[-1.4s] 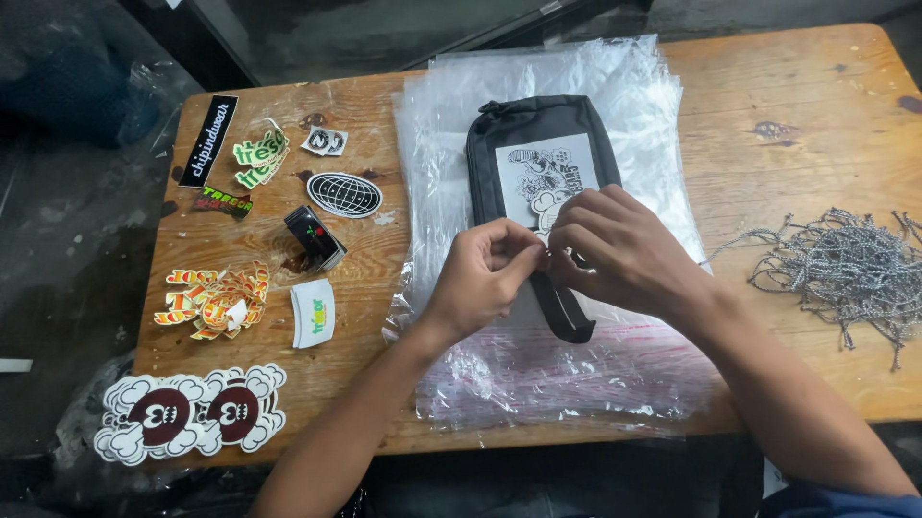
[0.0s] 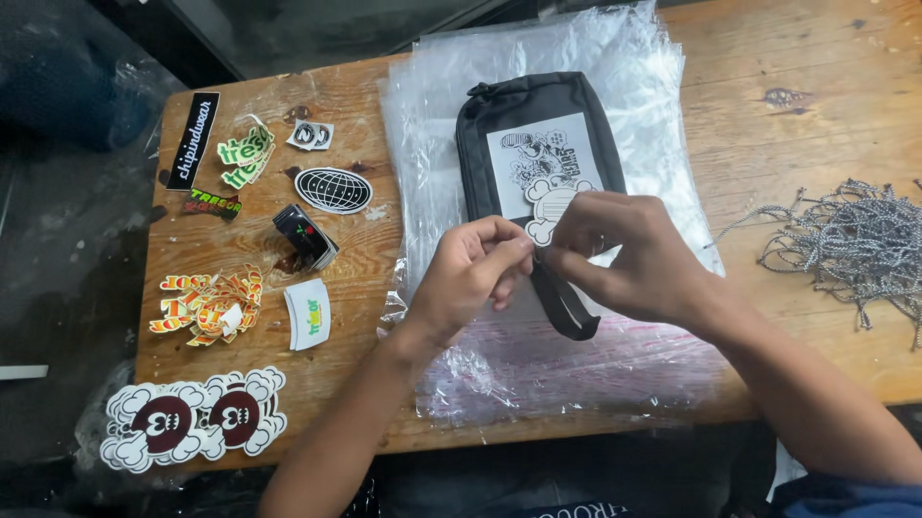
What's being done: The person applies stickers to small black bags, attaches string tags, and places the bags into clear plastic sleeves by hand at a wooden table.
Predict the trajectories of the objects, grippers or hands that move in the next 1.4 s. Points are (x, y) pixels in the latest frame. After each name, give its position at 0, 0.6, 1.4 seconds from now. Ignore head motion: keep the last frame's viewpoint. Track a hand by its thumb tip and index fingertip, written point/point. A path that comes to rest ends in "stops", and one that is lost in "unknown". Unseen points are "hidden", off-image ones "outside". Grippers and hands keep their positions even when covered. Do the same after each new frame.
right hand: (547, 254)/(554, 254) (540, 231)/(538, 247) (541, 246)/(543, 251)

